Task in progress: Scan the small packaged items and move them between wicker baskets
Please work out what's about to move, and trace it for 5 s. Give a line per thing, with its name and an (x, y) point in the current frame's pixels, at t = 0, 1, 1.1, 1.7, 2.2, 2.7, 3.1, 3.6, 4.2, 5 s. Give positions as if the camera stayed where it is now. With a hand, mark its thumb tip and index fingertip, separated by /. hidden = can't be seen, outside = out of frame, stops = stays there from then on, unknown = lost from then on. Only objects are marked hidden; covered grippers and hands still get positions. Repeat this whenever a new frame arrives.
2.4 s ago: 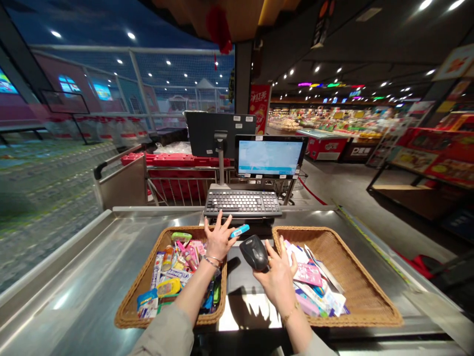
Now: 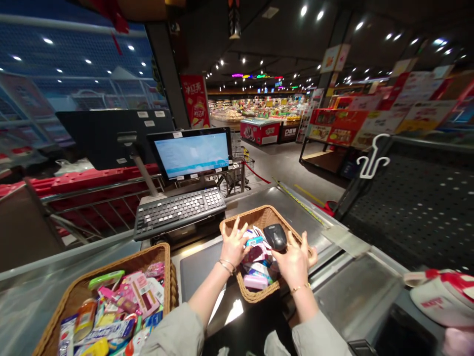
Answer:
black barcode scanner: (276, 237) (277, 234) (267, 233) (202, 245) (183, 255) (181, 255) (182, 255) (182, 256) stops
blue oblong case: (254, 241) hidden hidden (285, 264) stops
left hand: (251, 245)/(251, 241) (262, 252)/(259, 248) (253, 247)/(251, 241) (179, 263)/(177, 250) (134, 293)/(135, 276) (117, 313)/(125, 301) (109, 302)/(121, 299) (98, 309)/(101, 305) (118, 311)/(120, 307) (114, 300)/(119, 295)
right hand: (273, 245)/(277, 244) (275, 241)/(280, 239) (265, 240)/(269, 236) (202, 256)/(205, 248) (183, 266)/(187, 261) (180, 266)/(185, 261) (182, 267)/(185, 260) (182, 267)/(186, 261) (184, 268)/(188, 262) (186, 269)/(190, 263)

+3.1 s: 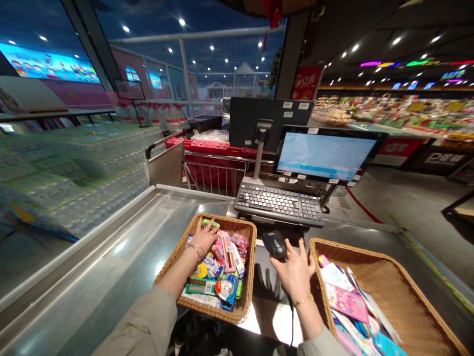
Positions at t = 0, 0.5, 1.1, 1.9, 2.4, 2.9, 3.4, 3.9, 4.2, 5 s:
black barcode scanner: (275, 244) (275, 245) (276, 247) (279, 249) (280, 250) (288, 254) (289, 257) (290, 260) (290, 260) (314, 265)
slim magenta pen: hidden hidden hidden (228, 241) (249, 232) (273, 236) (281, 238) (283, 238) (284, 238) (298, 241)
left hand: (213, 239)/(218, 242) (208, 239)/(210, 238) (216, 249)/(216, 247) (219, 242)/(222, 240) (240, 236)/(240, 231) (263, 238)/(263, 233) (272, 240)/(270, 234) (271, 240)/(272, 235) (273, 241)/(273, 235) (287, 243)/(287, 236)
right hand: (274, 255)/(275, 250) (274, 255)/(275, 251) (276, 258)/(277, 254) (279, 261)/(281, 257) (282, 263)/(284, 262) (290, 269)/(289, 265) (292, 272)/(292, 270) (294, 275)/(292, 273) (295, 276)/(292, 273) (315, 279)/(315, 270)

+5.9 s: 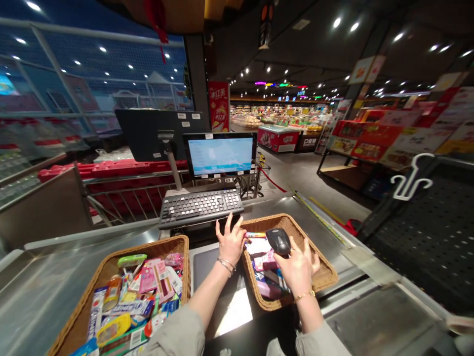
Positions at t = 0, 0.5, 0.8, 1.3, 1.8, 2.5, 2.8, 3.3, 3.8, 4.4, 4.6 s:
black barcode scanner: (278, 241) (290, 237) (290, 236) (289, 232) (274, 233) (230, 243) (220, 248) (213, 248) (211, 247) stops
slim magenta pen: (256, 235) (266, 236) (270, 236) (271, 237) (259, 237) stops
left hand: (247, 235)/(247, 233) (258, 233)/(259, 234) (261, 232)/(263, 234) (260, 233)/(263, 232) (254, 234)/(252, 223) (205, 254)/(199, 240) (179, 265)/(178, 250) (154, 277)/(159, 264) (151, 285)/(157, 268) (155, 291)/(158, 276) (149, 298)/(153, 278)
right hand: (277, 250)/(282, 246) (287, 243)/(292, 239) (288, 241)/(291, 241) (287, 238)/(290, 239) (274, 241)/(277, 236) (229, 254)/(234, 245) (219, 261)/(223, 249) (212, 259)/(219, 247) (210, 257)/(216, 246) stops

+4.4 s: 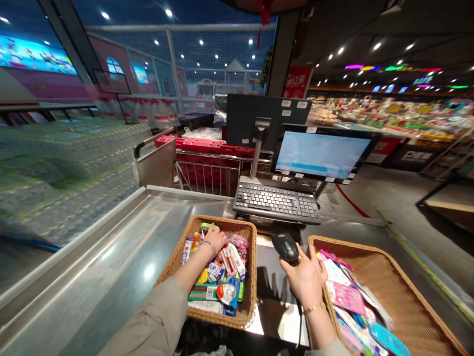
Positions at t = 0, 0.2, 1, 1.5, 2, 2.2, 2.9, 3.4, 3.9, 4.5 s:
black barcode scanner: (285, 247) (283, 247) (285, 252) (285, 254) (289, 259) (291, 259) (291, 262) (291, 263) (304, 265) (347, 277)
flat pink and maroon striped pack: (229, 260) (229, 260) (224, 253) (240, 239) (264, 241) (270, 241) (278, 242) (280, 243) (290, 246) (319, 260)
left hand: (223, 259)/(225, 247) (218, 262)/(221, 247) (213, 248)/(218, 242) (230, 243)/(230, 232) (253, 247)/(252, 234) (259, 248)/(258, 236) (267, 248)/(266, 236) (267, 247)/(268, 236) (276, 249)/(277, 237) (302, 257)/(305, 245)
right hand: (284, 257)/(290, 248) (282, 258)/(289, 249) (284, 264)/(287, 255) (286, 269)/(287, 262) (292, 274)/(290, 270) (293, 274)/(293, 270) (295, 277)/(292, 273) (296, 281)/(291, 275) (308, 281)/(305, 275) (345, 288)/(346, 279)

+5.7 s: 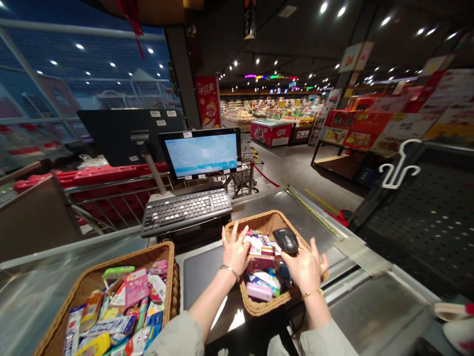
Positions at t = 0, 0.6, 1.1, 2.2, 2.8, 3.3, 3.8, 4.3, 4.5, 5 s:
black barcode scanner: (286, 241) (298, 240) (295, 241) (218, 245) (200, 252) (194, 255) (192, 258) (187, 263) (186, 265) (185, 269)
flat pink and maroon striped pack: (261, 250) (276, 265) (277, 279) (277, 283) stops
left hand: (254, 256)/(252, 246) (275, 271)/(270, 253) (275, 269)/(268, 254) (192, 265)/(185, 251) (150, 280)/(146, 264) (155, 282)/(153, 266) (162, 280)/(158, 267) (158, 289)/(155, 282) (154, 288)/(153, 280) (150, 284)/(149, 274)
right hand: (283, 247)/(287, 245) (293, 246)/(297, 244) (291, 246)/(296, 241) (217, 257)/(221, 251) (198, 263)/(205, 253) (194, 267)/(199, 255) (192, 270)/(196, 261) (186, 274)/(190, 266) (187, 276)/(189, 267) (186, 282)/(188, 271)

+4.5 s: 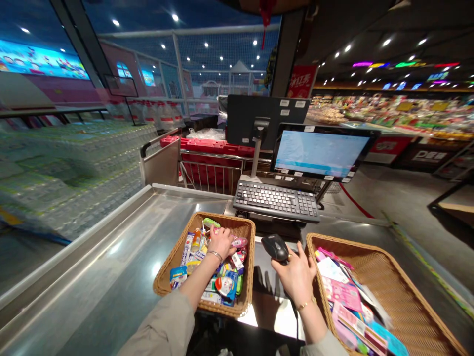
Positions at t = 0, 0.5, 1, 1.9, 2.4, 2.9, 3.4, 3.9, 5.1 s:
black barcode scanner: (275, 248) (276, 252) (281, 257) (287, 263) (287, 262) (291, 259) (326, 265) (359, 277) (431, 305)
small pink oval package: (238, 242) (243, 237) (254, 236) (270, 236) (271, 235) (272, 234) (293, 244) (323, 255) (374, 276)
left hand: (236, 249)/(235, 241) (239, 245)/(239, 236) (250, 243)/(250, 234) (267, 244)/(267, 234) (266, 242)/(267, 233) (268, 241)/(269, 232) (286, 249)/(289, 238) (318, 261)/(321, 249) (366, 279)/(369, 268)
right hand: (275, 259)/(276, 251) (278, 265)/(277, 255) (282, 270)/(281, 261) (292, 280)/(287, 269) (293, 279)/(287, 266) (295, 276)/(292, 268) (326, 276)/(328, 265) (356, 288)/(363, 276) (425, 311)/(429, 308)

